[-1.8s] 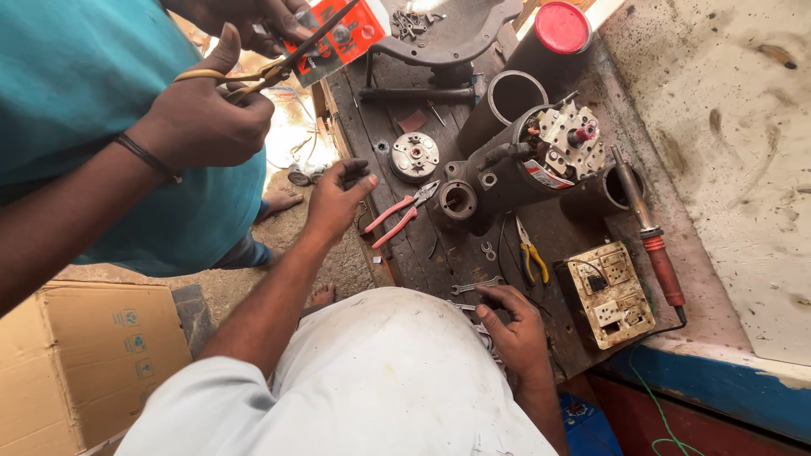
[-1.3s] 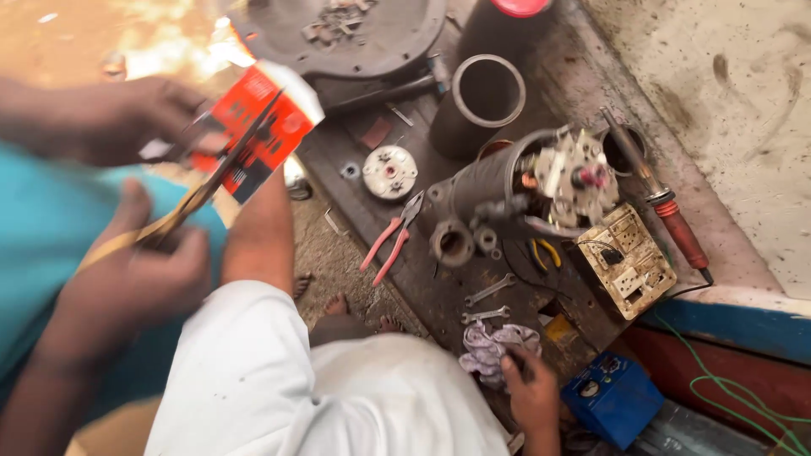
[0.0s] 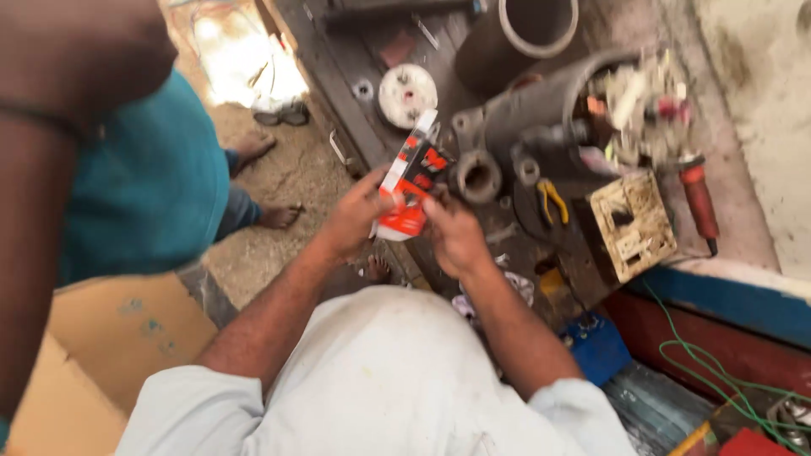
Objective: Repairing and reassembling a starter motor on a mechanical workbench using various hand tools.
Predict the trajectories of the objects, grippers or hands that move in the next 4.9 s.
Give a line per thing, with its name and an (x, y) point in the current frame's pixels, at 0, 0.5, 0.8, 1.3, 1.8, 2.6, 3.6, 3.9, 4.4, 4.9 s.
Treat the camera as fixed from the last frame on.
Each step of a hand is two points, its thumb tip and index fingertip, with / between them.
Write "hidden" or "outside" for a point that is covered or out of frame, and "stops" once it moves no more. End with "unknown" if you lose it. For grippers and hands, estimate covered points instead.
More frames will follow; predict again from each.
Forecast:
flattened orange and black carton piece with white back: (409, 180) (407, 273) (397, 281) (403, 322) (314, 272) (415, 386) (360, 300) (282, 278) (312, 248) (312, 248)
left hand: (395, 198)/(407, 171) (373, 245)/(373, 242) (365, 246)/(365, 238) (375, 295)/(374, 301) (306, 264)/(303, 254) (397, 294)/(384, 294) (346, 263)/(335, 246) (300, 258)/(271, 241) (350, 256)/(333, 227) (356, 252)/(341, 225)
right hand: (431, 210)/(422, 185) (429, 256)/(423, 248) (426, 261)/(416, 253) (432, 265)/(427, 237) (437, 299)/(436, 267) (434, 307)/(451, 321) (427, 297)/(439, 246) (421, 309)/(420, 272) (418, 315)/(417, 277) (416, 320)/(414, 283)

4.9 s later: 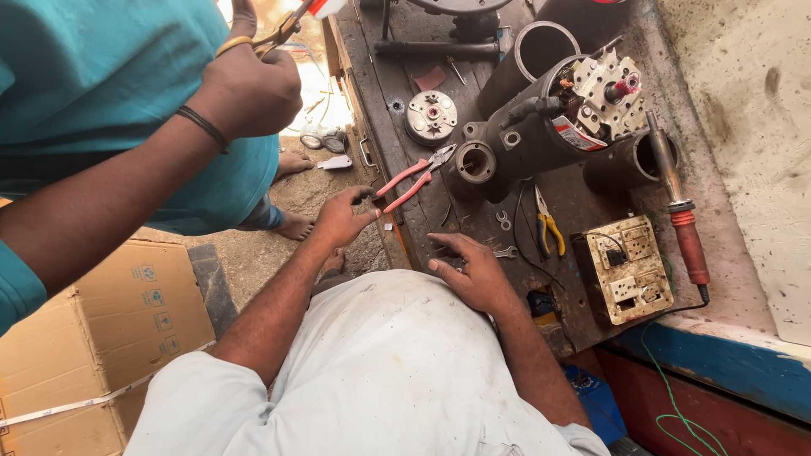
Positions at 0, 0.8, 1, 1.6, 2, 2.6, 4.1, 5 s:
small orange and white cardboard strip: hidden (396, 70) (411, 97) (460, 212) (458, 230) (455, 236) (590, 61) (539, 199)
black starter motor with brush plate: (545, 123) (545, 123) (545, 123) (545, 123) (545, 123) (545, 123) (563, 99) (536, 123)
left hand: (379, 215)/(370, 191) (368, 106)/(348, 64) (396, 127)/(393, 88) (450, 218)/(448, 219) (445, 208)/(455, 212) (456, 225)/(457, 219) (466, 149)/(440, 126) (570, 39)/(556, 77)
right hand: (429, 264)/(431, 236) (430, 265)/(431, 236) (434, 263)/(434, 234) (468, 228)/(463, 214) (470, 228)/(470, 213) (468, 223)/(467, 221) (603, 67)/(570, 55) (556, 207)/(551, 200)

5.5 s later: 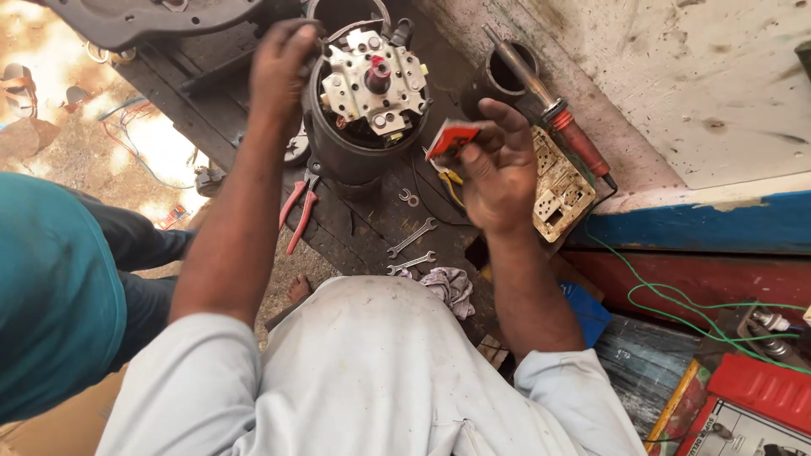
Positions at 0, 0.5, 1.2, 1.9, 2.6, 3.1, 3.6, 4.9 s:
small orange and white cardboard strip: (452, 139) (426, 125) (438, 158) (457, 148) (428, 17) (422, 12) (424, 0) (397, 156)
black starter motor with brush plate: (362, 117) (361, 123) (372, 127) (375, 126) (374, 97) (367, 92) (364, 85) (366, 97)
left hand: (301, 30)/(319, 30) (355, 133)/(398, 16) (359, 151)/(401, 46) (368, 141)/(407, 33) (359, 147)/(343, 28) (367, 125)/(333, 13) (365, 124)/(323, 13) (373, 126)/(317, 15)
right hand: (469, 148)/(478, 120) (441, 128)/(446, 114) (452, 155)/(454, 144) (469, 148)/(474, 139) (408, 149)/(426, 52) (400, 139)/(418, 44) (414, 122)/(426, 36) (423, 142)/(409, 130)

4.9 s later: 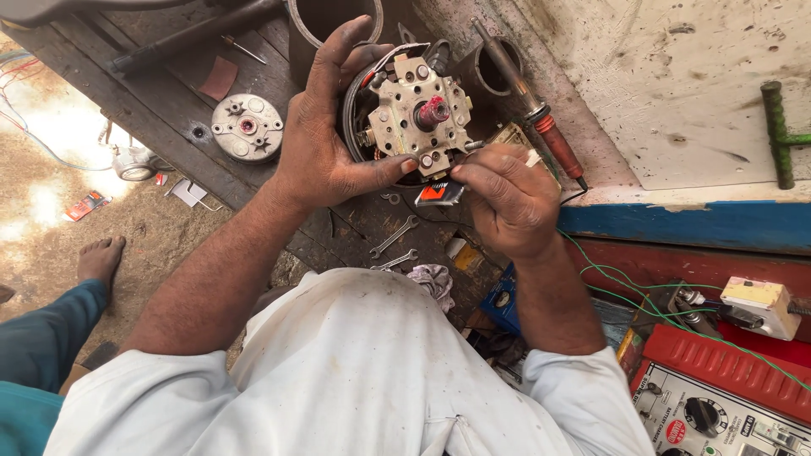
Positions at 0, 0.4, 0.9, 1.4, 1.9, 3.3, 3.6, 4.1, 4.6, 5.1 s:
small orange and white cardboard strip: (438, 194) (427, 195) (476, 177) (460, 185) (458, 189) hidden hidden (428, 175) (421, 170) (418, 166)
left hand: (415, 164)/(353, 33) (415, 162)/(353, 31) (419, 161)/(360, 33) (421, 162)/(358, 33) (420, 161)/(356, 29) (424, 161)/(360, 32) (422, 158)/(355, 28) (417, 193)/(405, 171) (411, 179)/(410, 172) (411, 174)/(408, 166)
right hand: (464, 177)/(456, 169) (453, 186)/(452, 179) (476, 175)/(483, 167) (465, 182)/(470, 171) (466, 177)/(466, 170) (438, 194)/(425, 182) (479, 175)/(495, 159) (451, 174)/(457, 155) (445, 163)/(448, 155) (444, 158)/(445, 148)

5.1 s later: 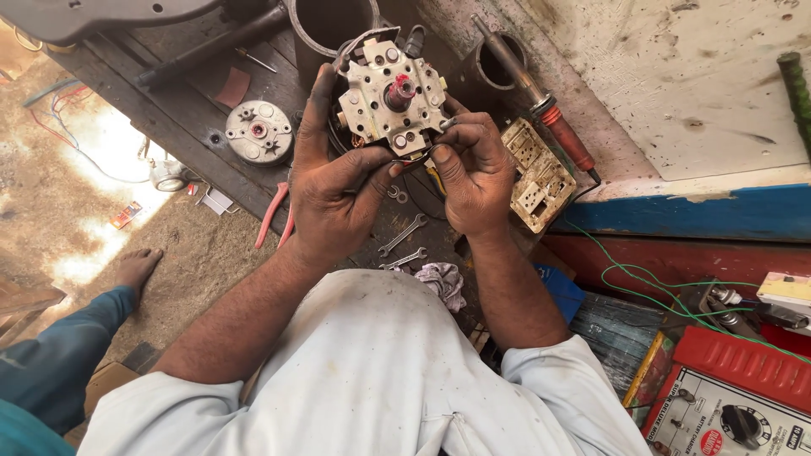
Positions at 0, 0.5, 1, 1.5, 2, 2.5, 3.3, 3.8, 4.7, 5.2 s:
black starter motor with brush plate: (385, 111) (380, 110) (387, 141) (395, 133) (365, 137) (365, 130) (373, 131) (373, 152) (366, 151) (384, 147)
left hand: (402, 168)/(399, 160) (329, 131)/(317, 110) (374, 7)/(400, 62) (270, 53)/(335, 73) (255, 118)/(262, 119) (270, 130)/(276, 121) (267, 100)/(294, 113) (288, 125)/(273, 109) (341, 155)/(333, 134) (281, 128)/(277, 110)
right hand: (436, 152)/(438, 142) (434, 168)/(471, 106) (359, 205)/(421, 139) (420, 194)/(429, 141) (428, 181)/(392, 107) (414, 181)/(386, 98) (421, 205)/(463, 109) (413, 197)/(446, 150) (354, 177)/(365, 181) (518, 179)/(524, 156)

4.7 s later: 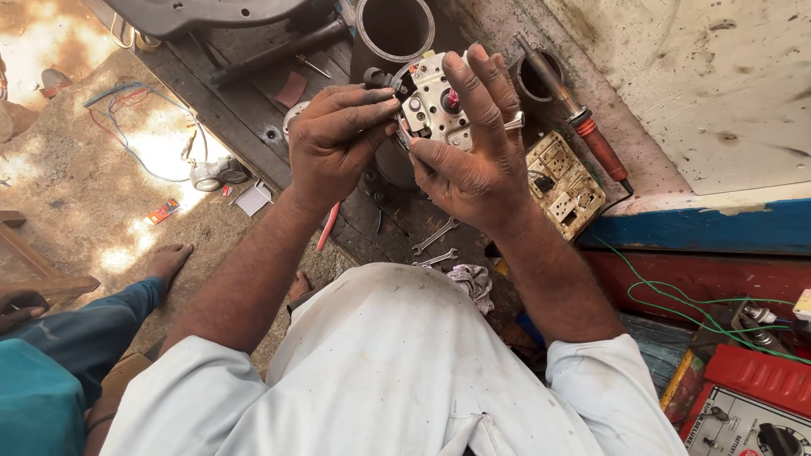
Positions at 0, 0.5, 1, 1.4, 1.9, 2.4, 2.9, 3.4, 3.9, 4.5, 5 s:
black starter motor with brush plate: (418, 127) (432, 128) (432, 128) (432, 128) (432, 128) (432, 128) (432, 128) (432, 128) (412, 130) (383, 96) (374, 97)
round silver motor end cap: (298, 120) (298, 120) (298, 120) (298, 120) (395, 255) (478, 254) (519, 250) (670, 200) (569, 122) (449, 85) (445, 96)
left hand: (396, 128)/(393, 106) (344, 102)/(344, 83) (333, 145)/(268, 98) (318, 120)/(261, 92) (338, 227)/(406, 216) (420, 224)/(492, 240) (410, 252)/(403, 247) (385, 186)/(373, 91) (367, 177)/(352, 109) (367, 156)/(341, 70) (387, 132)/(381, 81)
right hand: (406, 149)/(417, 152) (557, 165)/(564, 145) (486, 242)/(490, 230) (481, 241)/(485, 228) (481, 252)/(458, 233) (537, 251)/(481, 217) (573, 243)/(521, 218) (738, 268)/(695, 171) (577, 184)/(594, 90) (429, 180)/(474, 20) (430, 185)/(461, 33)

